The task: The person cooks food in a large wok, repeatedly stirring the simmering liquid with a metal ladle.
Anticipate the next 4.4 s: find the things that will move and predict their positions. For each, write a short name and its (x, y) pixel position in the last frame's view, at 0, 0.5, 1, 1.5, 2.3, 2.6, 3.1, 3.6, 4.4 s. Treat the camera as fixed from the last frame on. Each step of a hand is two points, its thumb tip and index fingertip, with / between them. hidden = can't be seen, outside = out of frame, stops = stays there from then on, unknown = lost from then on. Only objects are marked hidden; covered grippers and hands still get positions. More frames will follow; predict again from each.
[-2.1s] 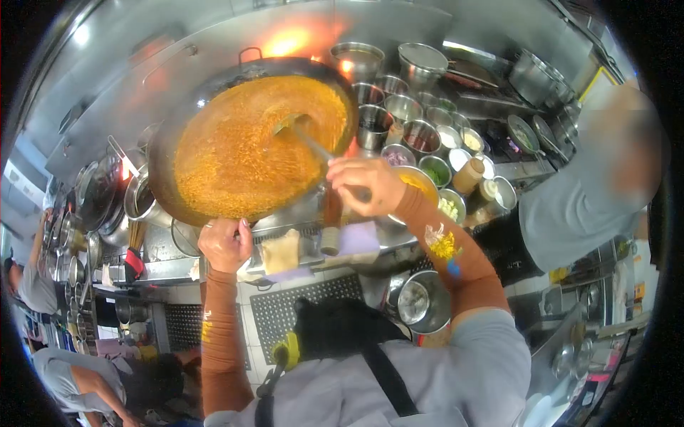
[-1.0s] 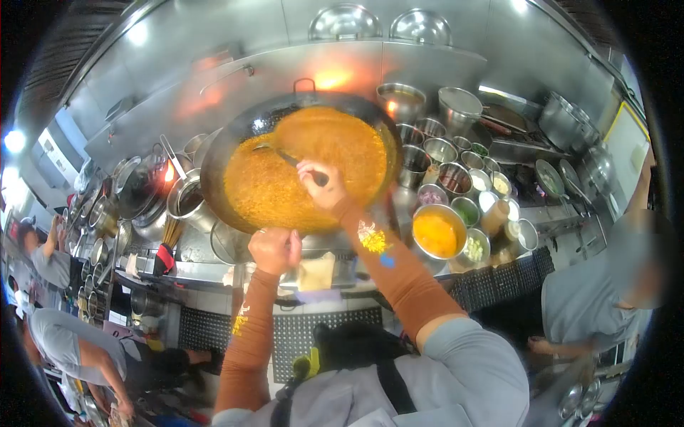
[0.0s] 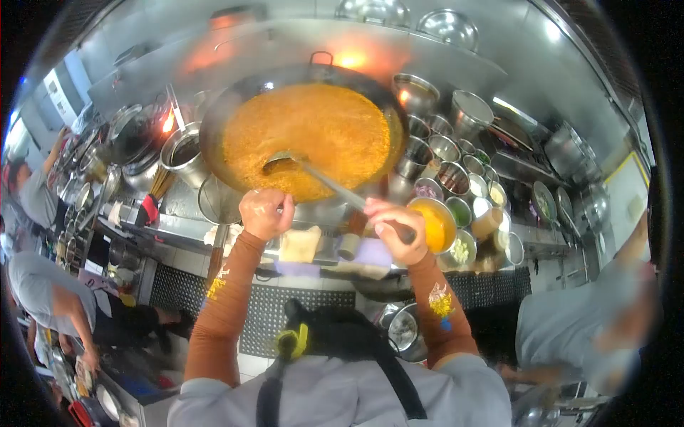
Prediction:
large black wok: (303, 137) (282, 131) (283, 131) (299, 136) (329, 140) (334, 137) (331, 129) (329, 130) (334, 136)
long metal ladle: (333, 188) (288, 132) (292, 116) (317, 154) (355, 179) (340, 144) (315, 111) (326, 122) (367, 169)
right hand: (378, 225)/(374, 223) (317, 154)/(314, 152) (312, 135)/(310, 133) (336, 181)/(335, 178) (361, 219)/(361, 215) (338, 175)/(339, 171) (309, 131)/(310, 129) (317, 134)/(317, 132) (364, 203)/(366, 199)

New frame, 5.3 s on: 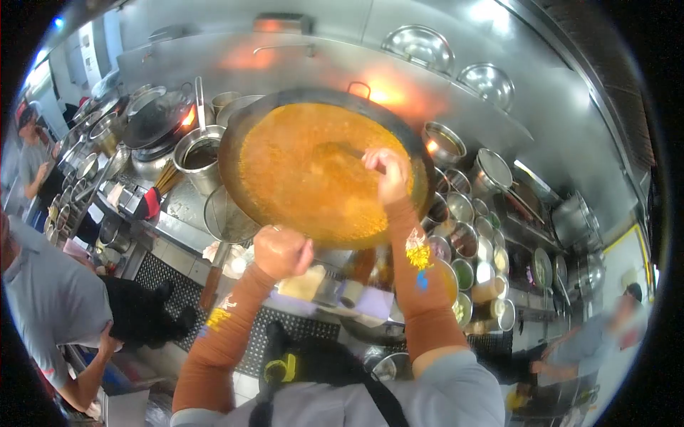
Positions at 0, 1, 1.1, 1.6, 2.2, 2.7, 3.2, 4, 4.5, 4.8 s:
large black wok: (325, 168) (326, 178) (330, 182) (342, 188) (346, 185) (331, 184) (336, 187) (348, 193) (344, 186) (333, 178)
long metal ladle: (352, 153) (375, 171) (382, 184) (409, 251) (403, 212) (370, 155) (351, 176) (398, 274) (394, 210) (376, 172)
right hand: (381, 155)/(373, 169) (405, 180)/(400, 193) (414, 198)/(408, 210) (438, 292)/(428, 296) (422, 250)/(419, 256) (388, 168)/(382, 177) (357, 192)/(352, 199) (420, 330)/(414, 331) (418, 249)/(413, 255) (401, 191)/(395, 200)

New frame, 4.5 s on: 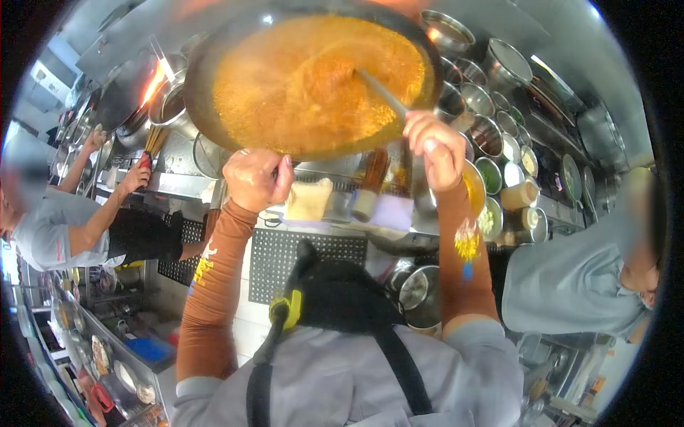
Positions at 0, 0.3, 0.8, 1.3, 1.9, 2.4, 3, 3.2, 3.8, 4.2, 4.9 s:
large black wok: (314, 79) (298, 73) (298, 76) (301, 80) (303, 85) (269, 84) (241, 90) (247, 95) (289, 87) (326, 80) (343, 75)
long metal ladle: (384, 95) (354, 54) (326, 43) (325, 95) (361, 162) (288, 89) (275, 49) (296, 50) (341, 100) (406, 150) (398, 77)
right hand: (426, 144)/(420, 152) (391, 71)/(386, 85) (355, 44)/(346, 54) (362, 115)/(354, 130) (450, 221)/(427, 230) (373, 110)/(363, 122) (324, 35)/(322, 49) (340, 26)/(342, 41) (392, 127)/(386, 140) (444, 209)/(431, 211) (389, 104)/(390, 116)

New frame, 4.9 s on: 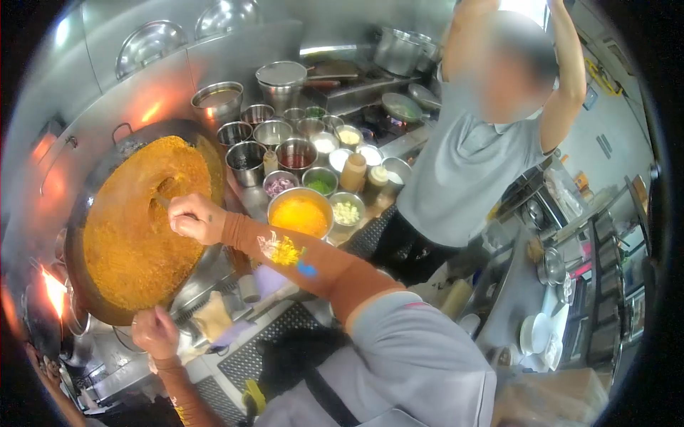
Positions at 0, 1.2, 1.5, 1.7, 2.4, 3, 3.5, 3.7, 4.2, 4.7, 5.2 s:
large black wok: (147, 222) (129, 241) (128, 250) (131, 252) (131, 253) (135, 242) (124, 245) (116, 247) (119, 248) (125, 245) (113, 236)
long metal ladle: (168, 202) (146, 226) (169, 247) (190, 258) (224, 233) (223, 239) (181, 201) (162, 164) (201, 162) (210, 201) (154, 166)
right hand: (176, 225)/(184, 230) (167, 230)/(171, 240) (211, 246)/(217, 259) (245, 247)/(246, 264) (334, 231)/(331, 242) (311, 265)/(302, 252) (243, 249)/(226, 218) (197, 185)/(183, 170) (237, 194)/(227, 171) (246, 254)/(243, 220) (155, 197)/(155, 182)

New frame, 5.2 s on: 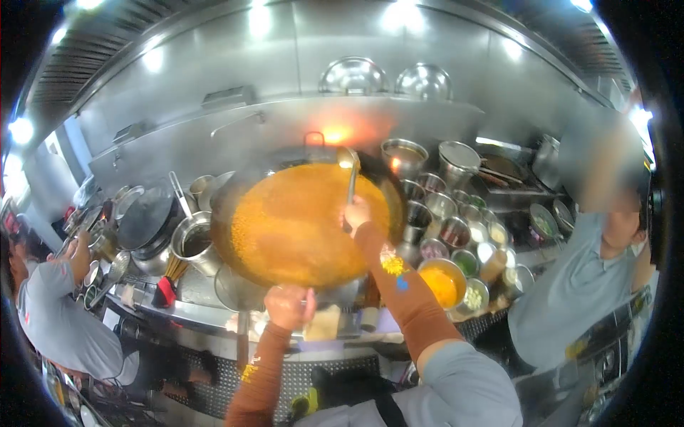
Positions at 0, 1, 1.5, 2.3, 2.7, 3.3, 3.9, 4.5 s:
long metal ladle: (352, 185) (273, 215) (334, 168) (382, 187) (396, 212) (308, 184) (274, 232) (347, 176)
right hand: (342, 208)/(345, 197) (298, 245)/(291, 223) (354, 190)/(347, 180) (397, 218)/(395, 200) (406, 245)/(407, 226) (310, 205)/(312, 195) (315, 264)/(299, 245) (371, 203)/(363, 187)

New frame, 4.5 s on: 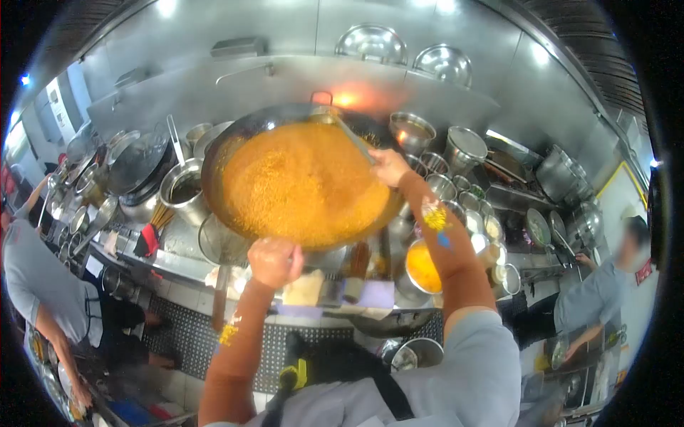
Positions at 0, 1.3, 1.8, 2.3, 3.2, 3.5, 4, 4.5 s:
long metal ladle: (353, 138) (413, 210) (407, 202) (389, 225) (333, 143) (303, 139) (272, 161) (300, 199)
left hand: (297, 246)/(288, 257) (322, 334)/(323, 329) (349, 327)/(352, 320) (346, 336)/(348, 326) (243, 408)/(238, 407) (242, 373)/(238, 372) (254, 387)/(255, 386) (278, 387)/(278, 386)
right hand: (373, 169)/(367, 152) (427, 269)/(430, 248) (417, 275)/(426, 248) (393, 304)/(406, 277) (329, 168)/(330, 157) (307, 164)/(314, 151) (286, 187)/(287, 169) (361, 244)/(340, 213)

